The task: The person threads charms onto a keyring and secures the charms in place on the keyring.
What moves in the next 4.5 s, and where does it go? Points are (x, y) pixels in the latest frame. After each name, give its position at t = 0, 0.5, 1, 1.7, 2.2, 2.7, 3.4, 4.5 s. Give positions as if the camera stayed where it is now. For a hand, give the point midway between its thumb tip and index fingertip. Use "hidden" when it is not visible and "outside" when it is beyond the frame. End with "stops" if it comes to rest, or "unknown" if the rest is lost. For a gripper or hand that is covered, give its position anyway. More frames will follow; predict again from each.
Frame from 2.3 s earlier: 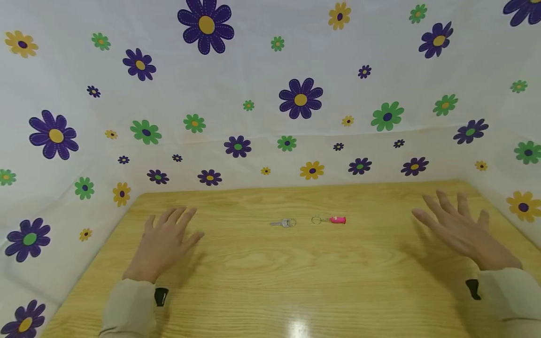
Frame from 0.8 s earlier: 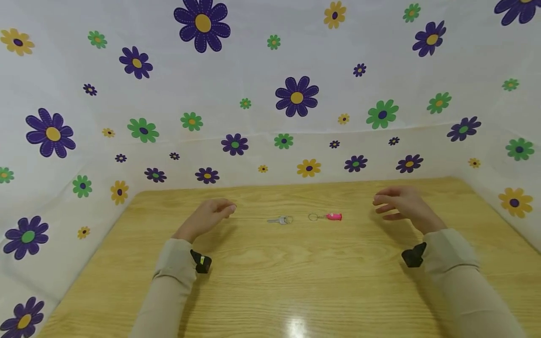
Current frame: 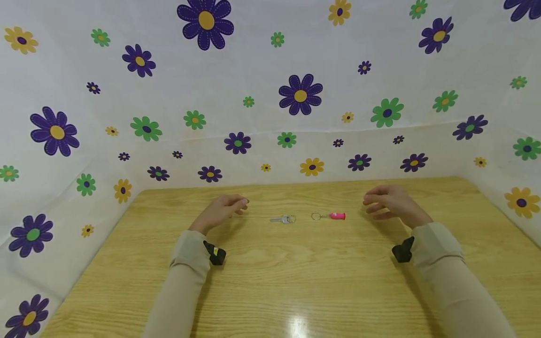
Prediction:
left hand: (250, 200) (253, 199) (256, 197) (267, 201) (271, 202) (277, 209) (278, 212) (280, 215)
right hand: (362, 197) (356, 199) (353, 199) (343, 198) (339, 198) (340, 204) (335, 211) (333, 214)

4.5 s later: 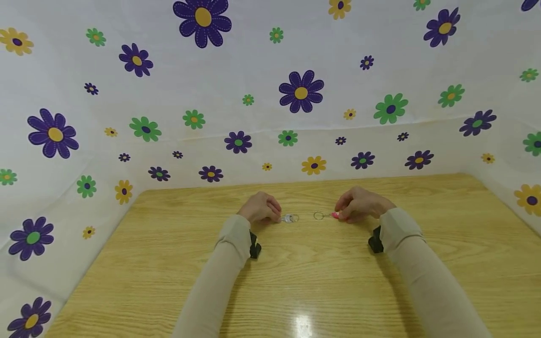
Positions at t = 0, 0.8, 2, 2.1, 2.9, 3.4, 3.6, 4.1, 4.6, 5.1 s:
pink charm with chain and keyring: (336, 215) (339, 214) (352, 213) (354, 212) (356, 209) (355, 208) (355, 208) (351, 209) (347, 210) (341, 212)
left hand: (282, 214) (286, 217) (287, 213) (287, 213) (289, 209) (290, 209) (290, 208) (293, 208) stops
right hand: (336, 213) (335, 211) (339, 208) (339, 208) (340, 205) (338, 205) (339, 205) (335, 205) (331, 207) (325, 207)

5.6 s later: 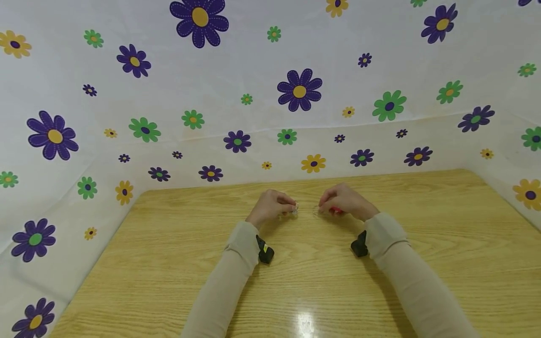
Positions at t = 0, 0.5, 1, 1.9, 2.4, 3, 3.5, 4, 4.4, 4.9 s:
pink charm with chain and keyring: (335, 211) (330, 211) (324, 211) (321, 210) (323, 209) (324, 209) (324, 212) (320, 210) stops
right hand: (320, 207) (315, 206) (310, 207) (309, 208) (311, 205) (311, 206) (314, 209) (311, 206) stops

